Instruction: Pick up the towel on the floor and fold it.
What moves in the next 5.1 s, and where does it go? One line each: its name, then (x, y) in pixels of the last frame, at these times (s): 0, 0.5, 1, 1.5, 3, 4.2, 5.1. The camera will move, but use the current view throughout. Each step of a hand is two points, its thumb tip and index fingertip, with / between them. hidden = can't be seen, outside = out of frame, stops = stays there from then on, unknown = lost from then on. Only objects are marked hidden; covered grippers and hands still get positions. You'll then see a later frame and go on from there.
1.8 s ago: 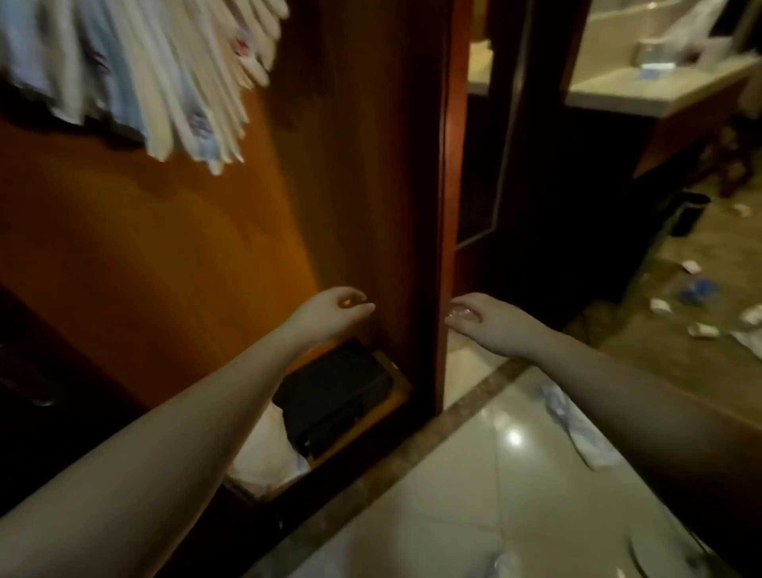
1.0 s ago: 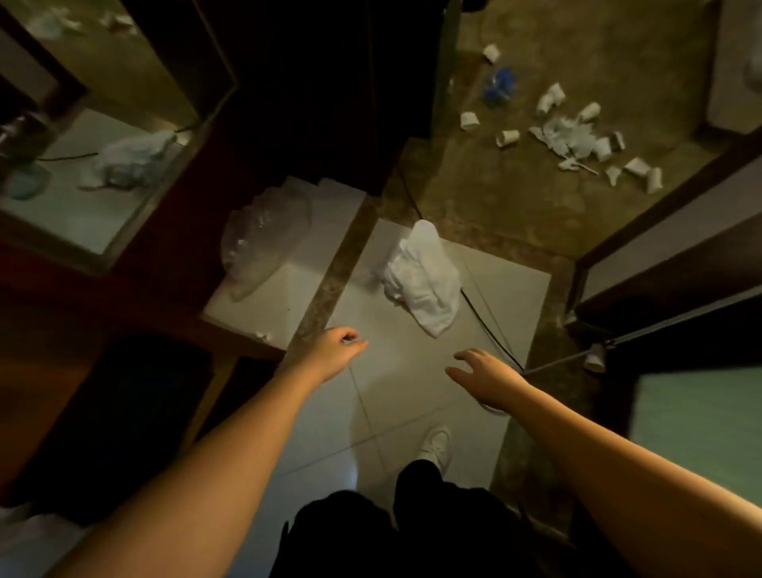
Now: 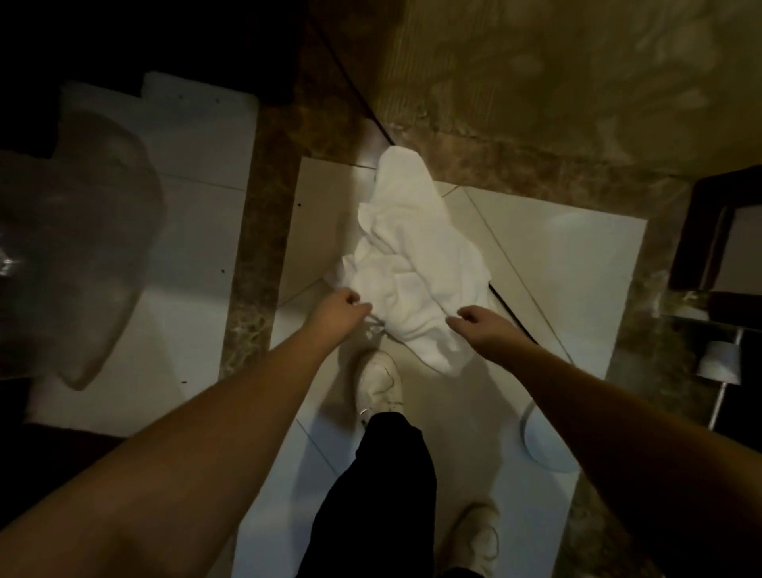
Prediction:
white towel with purple flower: (417, 280) (413, 279) (419, 308) outside hidden hidden hidden
left hand: (370, 306)/(360, 305) (381, 309)/(374, 301) (446, 405)/(422, 385) unknown
right hand: (447, 319)/(459, 314) (394, 303)/(409, 288) (428, 334)/(418, 343) outside unknown

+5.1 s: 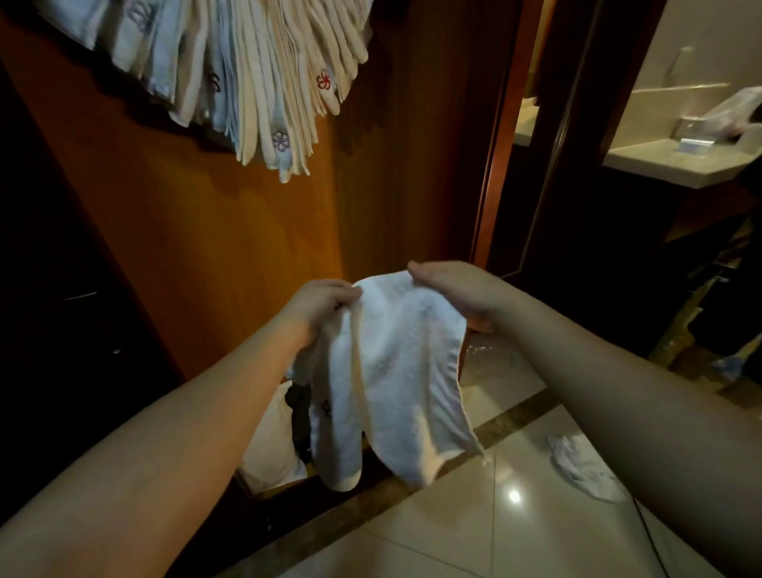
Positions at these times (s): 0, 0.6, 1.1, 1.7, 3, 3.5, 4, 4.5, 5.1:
white towel with purple flower: (387, 369) (402, 352) (415, 335) (359, 367) (397, 487) (402, 451) (427, 446) (421, 439) (402, 412)
left hand: (362, 293)/(364, 298) (378, 303)/(381, 295) (301, 334)/(304, 341) (252, 263)/(265, 272) (401, 436)/(400, 363) (392, 412)/(405, 371) (386, 441)/(368, 446) (365, 405)/(352, 406) (338, 344)/(325, 348)
right hand: (404, 264)/(397, 284) (394, 215)/(389, 215) (496, 205)/(495, 202) (489, 285)/(478, 265) (392, 399)/(387, 374) (421, 376)/(405, 365) (442, 365)/(430, 358) (478, 345)/(466, 345) (475, 304)/(457, 315)

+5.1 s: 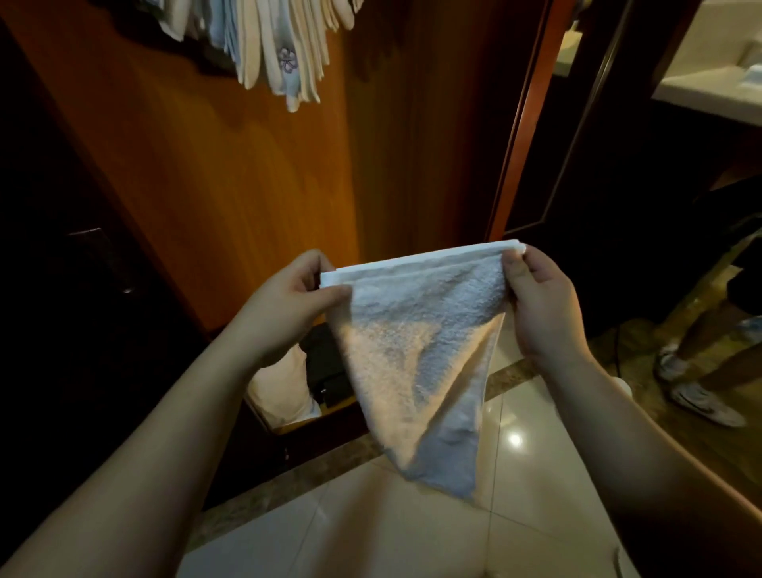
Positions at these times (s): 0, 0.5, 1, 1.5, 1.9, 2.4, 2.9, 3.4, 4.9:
white towel with purple flower: (419, 358) (433, 345) (419, 360) (396, 396) (412, 391) (414, 362) (410, 335) (394, 323) (401, 260)
left hand: (351, 286)/(338, 288) (340, 245)/(328, 234) (351, 264)/(377, 263) (339, 318)/(358, 313) (411, 358)/(398, 336) (400, 350)/(433, 324) (384, 269)/(389, 240) (378, 193)/(378, 189) (384, 23)/(382, 28)
right hand: (506, 244)/(484, 256) (555, 177)/(518, 198) (516, 261)/(463, 268) (443, 289)/(424, 304) (417, 340)/(383, 341) (430, 289)/(407, 291) (410, 175)/(374, 227) (434, 248)/(450, 220) (431, 185)/(404, 191)

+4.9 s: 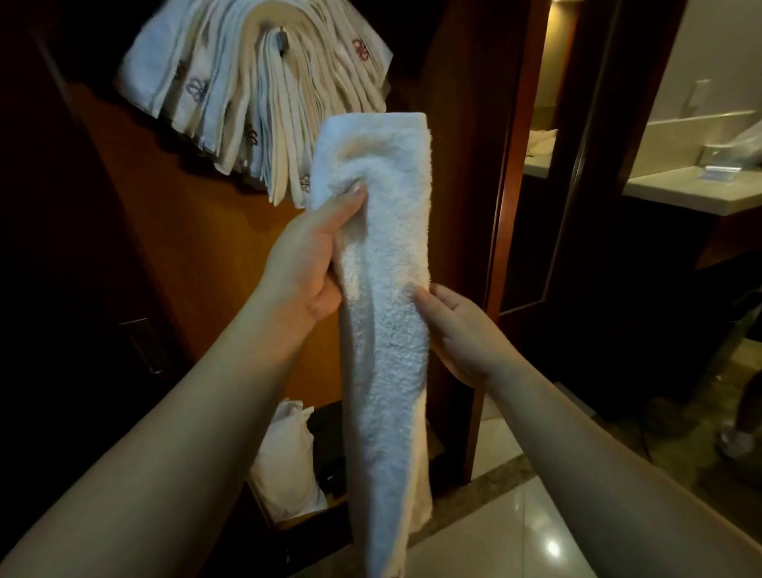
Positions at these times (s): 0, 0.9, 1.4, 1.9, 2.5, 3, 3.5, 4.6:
white towel with purple flower: (385, 346) (411, 342) (398, 358) (400, 382) (376, 253) (402, 231) (418, 286) (399, 295)
left hand: (366, 194)/(369, 190) (360, 160)/(350, 165) (366, 188)/(353, 195) (348, 238)/(364, 261) (386, 304)/(350, 261) (363, 322)/(366, 312) (287, 332)/(281, 331) (255, 337)/(268, 328)
right hand: (402, 292)/(387, 293) (396, 311)/(391, 307) (405, 350)/(379, 353) (402, 329)/(379, 340) (386, 199)/(398, 217) (439, 170)/(440, 192) (491, 229)/(485, 240) (480, 268)/(464, 275)

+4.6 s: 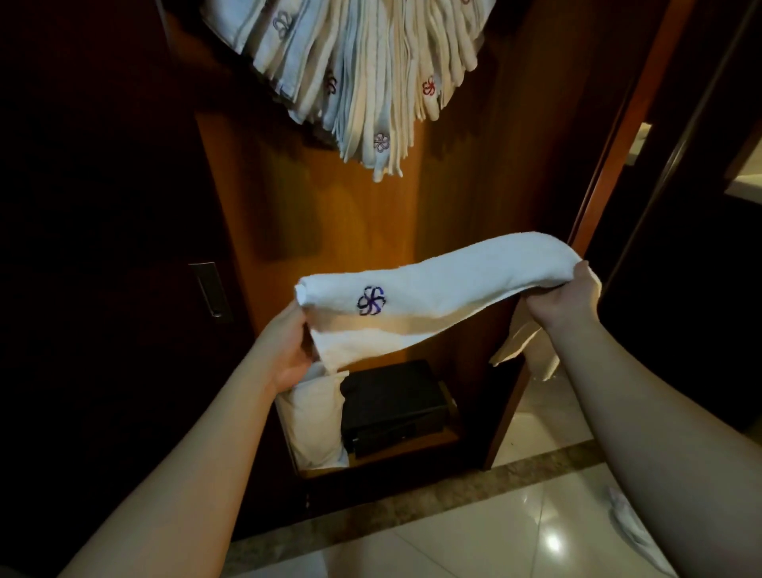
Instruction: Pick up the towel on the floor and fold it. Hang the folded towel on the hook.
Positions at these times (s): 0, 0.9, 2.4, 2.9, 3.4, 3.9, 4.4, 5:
white towel with purple flower: (476, 274) (479, 268) outside outside outside outside outside outside
left hand: (323, 296)/(334, 289) (337, 372)/(335, 348) outside outside outside outside outside (301, 20)/(289, 6)
right hand: (571, 256)/(547, 261) (583, 237)/(541, 236) outside outside outside outside outside/(476, 6) (446, 36)/(460, 34)

